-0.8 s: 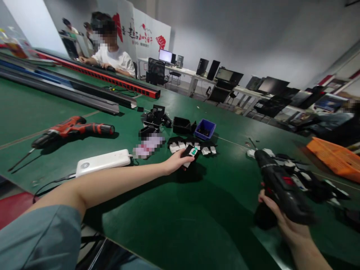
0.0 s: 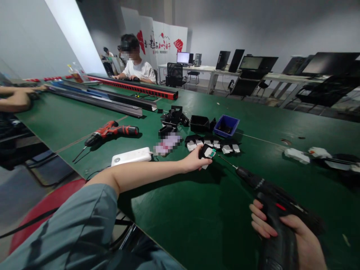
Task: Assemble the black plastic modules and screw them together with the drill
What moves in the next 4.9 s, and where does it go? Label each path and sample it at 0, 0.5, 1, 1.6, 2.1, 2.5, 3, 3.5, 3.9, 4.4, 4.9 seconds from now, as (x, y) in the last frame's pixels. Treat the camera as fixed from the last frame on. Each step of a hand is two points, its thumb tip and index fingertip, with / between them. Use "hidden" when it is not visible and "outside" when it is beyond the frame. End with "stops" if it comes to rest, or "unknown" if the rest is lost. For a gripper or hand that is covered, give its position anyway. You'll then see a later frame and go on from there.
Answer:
black cordless drill: (277, 214) (288, 219) (284, 227) (286, 228) (288, 227) (285, 226) (290, 226) (303, 240) (310, 236) (299, 232) (298, 231)
black module with white and green insert: (207, 154) (204, 151) (203, 150) (204, 152) (204, 152) (205, 153) (204, 154) (206, 147) (233, 140) (258, 158) (261, 158)
left hand: (213, 161)/(208, 147) (213, 158)/(207, 148) (212, 158)/(205, 146) (211, 159)/(206, 145) (211, 159)/(206, 146) (211, 162)/(208, 146) (213, 161)/(209, 146) (210, 158)/(214, 138) (234, 152)/(248, 134) (259, 169)/(266, 154) (262, 170)/(274, 150)
right hand: (278, 215)/(262, 206) (287, 220)/(267, 212) (282, 231)/(259, 220) (280, 229)/(264, 225) (285, 233)/(263, 224) (281, 232)/(260, 225) (281, 229)/(266, 228) (285, 232)/(266, 227) (290, 228)/(270, 221) (285, 230)/(264, 222) (285, 228)/(265, 221)

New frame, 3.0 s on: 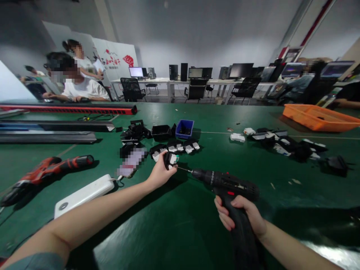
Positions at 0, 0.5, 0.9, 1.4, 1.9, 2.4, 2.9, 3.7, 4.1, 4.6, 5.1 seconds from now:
black cordless drill: (231, 197) (235, 201) (237, 196) (233, 197) (234, 196) (261, 185) (237, 173) (246, 179) stops
black module with white and green insert: (170, 160) (169, 154) (190, 141) (214, 149) (214, 148) (210, 148) stops
black plastic module housing: (155, 150) (155, 150) (155, 150) (155, 150) (155, 150) (155, 150) (155, 150) (155, 150) (159, 153) (166, 156) (167, 156)
white breaker with red switch: (158, 157) (158, 157) (158, 157) (158, 157) (158, 157) (158, 157) (158, 157) (158, 157) (166, 154) (183, 171) (188, 172)
left hand: (177, 165)/(171, 152) (173, 163)/(171, 144) (191, 151)/(197, 133) (215, 158)/(217, 144) (216, 158)/(219, 140) (178, 197)/(181, 199) (177, 205)/(181, 205) (177, 206)/(180, 205) (160, 159)/(162, 150) (164, 164)/(163, 161) (164, 164)/(164, 152)
right hand: (230, 201)/(221, 206) (233, 202)/(222, 205) (235, 197)/(223, 198) (233, 201)/(220, 201) (233, 199)/(221, 200) (246, 185)/(238, 181) (240, 184)/(243, 176) (153, 166)/(157, 149) (162, 170)/(162, 157) (190, 187)/(189, 182) outside/(101, 252)

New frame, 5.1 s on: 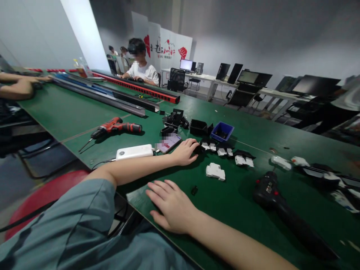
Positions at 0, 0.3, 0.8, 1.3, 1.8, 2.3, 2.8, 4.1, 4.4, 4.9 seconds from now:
black plastic module housing: (198, 149) (197, 150) (197, 155) (196, 155) (197, 161) (200, 166) (203, 166) (204, 169) (204, 170) (202, 167)
white breaker with red switch: (215, 172) (215, 172) (216, 170) (222, 170) (226, 173) (240, 179) (237, 174) (236, 174) (236, 174) (240, 180)
left hand: (197, 155)/(200, 145) (197, 156)/(201, 144) (199, 158)/(202, 151) (199, 161)/(201, 148) (202, 159)/(207, 166) (200, 160)/(197, 164) (202, 155)/(199, 166) (206, 183)/(210, 158) (206, 183)/(210, 158) (205, 179)/(208, 154)
right hand: (150, 215)/(145, 195) (162, 209)/(155, 192) (214, 194)/(208, 179) (219, 182)/(220, 174) (226, 176)/(232, 170) (260, 177)/(238, 173) (254, 174)/(235, 169) (252, 172)/(234, 168) (252, 172)/(235, 169) (249, 171)/(236, 180)

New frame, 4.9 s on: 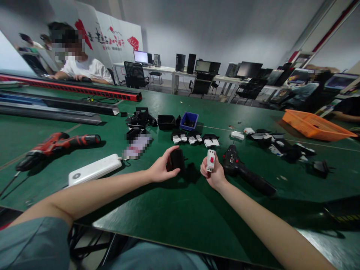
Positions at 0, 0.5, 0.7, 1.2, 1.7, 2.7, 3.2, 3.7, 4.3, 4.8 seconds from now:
white breaker with red switch: (211, 160) (194, 161) (190, 165) (192, 164) (193, 160) (177, 166) (169, 154) (176, 157) (180, 161) (181, 162)
small black plastic clip: hidden hidden hidden hidden hidden hidden hidden (192, 165) (191, 164) (184, 165)
left hand: (180, 170)/(178, 147) (180, 170)/(180, 147) (182, 173)/(182, 149) (183, 174)/(182, 154) (183, 172)/(183, 154) (181, 170)/(182, 159) (171, 149)/(178, 152) (177, 164)/(180, 151) (181, 171)/(185, 152) (182, 172)/(186, 153)
right hand: (214, 151)/(206, 162) (197, 160)/(194, 165) (194, 166)/(189, 165) (196, 163)/(194, 164) (196, 163)/(195, 163) (190, 176)/(186, 169) (194, 169)/(191, 161) (194, 166)/(192, 164) (194, 166)/(192, 163) (187, 168)/(184, 166)

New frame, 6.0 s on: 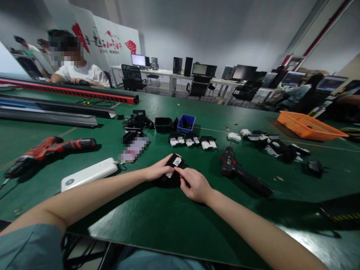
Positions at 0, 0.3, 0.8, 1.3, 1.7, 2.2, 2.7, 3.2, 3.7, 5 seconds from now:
black plastic module housing: (174, 167) (172, 163) (172, 163) (175, 168) (175, 167) (171, 161) (172, 162) (176, 169) (177, 171) (169, 156)
white breaker with red switch: (175, 164) (171, 161) (174, 164) (178, 168) (178, 168) (174, 161) (174, 162) (179, 168) (180, 170) (171, 157)
left hand: (174, 171)/(182, 158) (170, 165)/(180, 155) (175, 170)/(179, 155) (178, 177)/(182, 157) (178, 176)/(181, 157) (175, 165)/(176, 153) (177, 167)/(178, 154) (177, 180)/(182, 158) (177, 182)/(183, 158) (176, 160)/(172, 150)
right hand: (183, 180)/(174, 169) (201, 174)/(198, 170) (194, 173)/(194, 175) (183, 177)/(184, 179) (185, 173)/(186, 177) (189, 178)/(188, 176) (187, 177)/(186, 176) (180, 180)/(179, 180) (178, 179)/(187, 182) unknown

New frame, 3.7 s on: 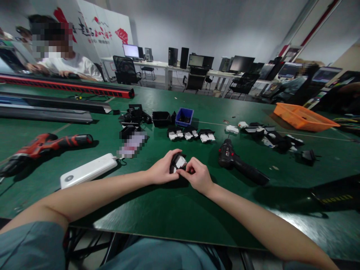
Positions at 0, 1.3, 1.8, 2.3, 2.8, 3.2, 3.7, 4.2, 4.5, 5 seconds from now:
black cordless drill: (236, 161) hidden (229, 155) (229, 157) (229, 156) (229, 156) (235, 149) (214, 176) (214, 172) (213, 174)
black plastic module housing: (178, 164) (169, 149) (169, 150) (169, 151) (170, 151) (170, 151) (169, 151) (159, 141) stops
white breaker with red switch: (181, 163) (170, 150) (170, 150) (171, 152) (172, 152) (172, 152) (170, 152) (162, 142) stops
left hand: (178, 174)/(183, 151) (176, 153)/(172, 143) (176, 152)/(172, 143) (177, 154)/(173, 144) (178, 155)/(174, 145) (178, 156)/(175, 145) (175, 155)/(173, 144) (166, 145)/(161, 135) (167, 146)/(163, 136) (168, 146)/(164, 136)

